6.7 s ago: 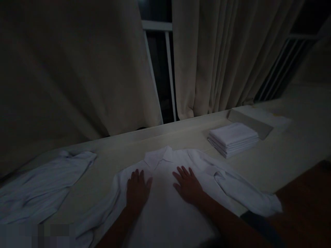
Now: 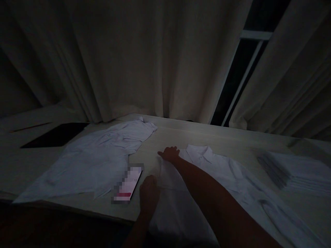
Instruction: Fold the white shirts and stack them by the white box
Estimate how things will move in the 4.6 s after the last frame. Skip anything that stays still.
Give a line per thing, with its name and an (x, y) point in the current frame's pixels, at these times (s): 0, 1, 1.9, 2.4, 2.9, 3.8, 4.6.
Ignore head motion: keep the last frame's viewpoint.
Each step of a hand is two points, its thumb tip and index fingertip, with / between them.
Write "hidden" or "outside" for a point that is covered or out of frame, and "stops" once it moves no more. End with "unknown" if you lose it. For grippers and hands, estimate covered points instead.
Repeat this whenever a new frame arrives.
white collared shirt: (194, 196) (196, 195) (196, 195) (197, 195) (206, 196) (204, 192) (211, 191)
left hand: (154, 187)/(157, 184) (155, 186)/(161, 175) (155, 184)/(158, 185) (157, 180)/(157, 181) (165, 178)/(163, 175) (253, 210)/(244, 190) (248, 190)/(240, 176)
right hand: (157, 153)/(164, 152) (183, 157)/(180, 152) (165, 159)/(163, 153) (161, 168)/(160, 158) (264, 218)/(263, 204) outside outside

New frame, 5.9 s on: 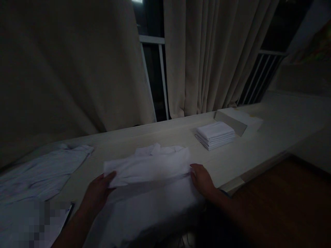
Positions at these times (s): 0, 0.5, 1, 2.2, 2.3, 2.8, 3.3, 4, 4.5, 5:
white collared shirt: (151, 192) (150, 194) (151, 193) (156, 186) (156, 185) (155, 183) (154, 187) (155, 182) stops
right hand: (192, 175)/(190, 167) (191, 178)/(187, 168) (189, 171)/(186, 169) (172, 152)/(176, 144) (172, 151)/(176, 143) (174, 162)/(177, 152) (182, 169)/(185, 158) (180, 161)/(182, 151) (182, 162)/(185, 151) (187, 173)/(189, 162)

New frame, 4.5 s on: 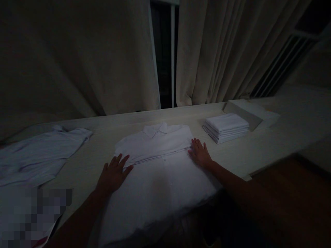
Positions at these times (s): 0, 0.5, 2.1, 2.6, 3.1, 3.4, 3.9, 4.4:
white collared shirt: (158, 172) (159, 172) hidden hidden (158, 179) (164, 174) (171, 163) (165, 159)
left hand: (131, 168)/(128, 156) (128, 170)/(119, 161) unknown
right hand: (190, 154)/(193, 143) (195, 167)/(197, 155) (101, 193)/(104, 177) (189, 174)/(189, 161) (196, 169)/(195, 161) (203, 167)/(202, 160) (199, 162)/(200, 153) (213, 177)/(210, 169)

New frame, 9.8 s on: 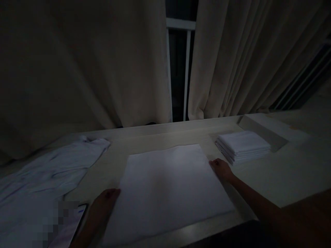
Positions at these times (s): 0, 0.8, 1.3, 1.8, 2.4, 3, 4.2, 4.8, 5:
white collared shirt: (167, 187) (165, 187) (166, 191) (167, 189) (176, 192) (175, 193) stops
left hand: (118, 193)/(118, 195) (145, 208)/(146, 195) (153, 220)/(148, 199) (147, 222)/(137, 203) (154, 224)/(142, 206) outside/(114, 238) outside/(108, 246) outside/(111, 244) outside/(110, 244)
right hand: (211, 160)/(213, 163) (184, 185)/(182, 174) (190, 212)/(192, 190) (209, 204)/(213, 186) (174, 206)/(176, 186) (169, 205)/(170, 188) unknown

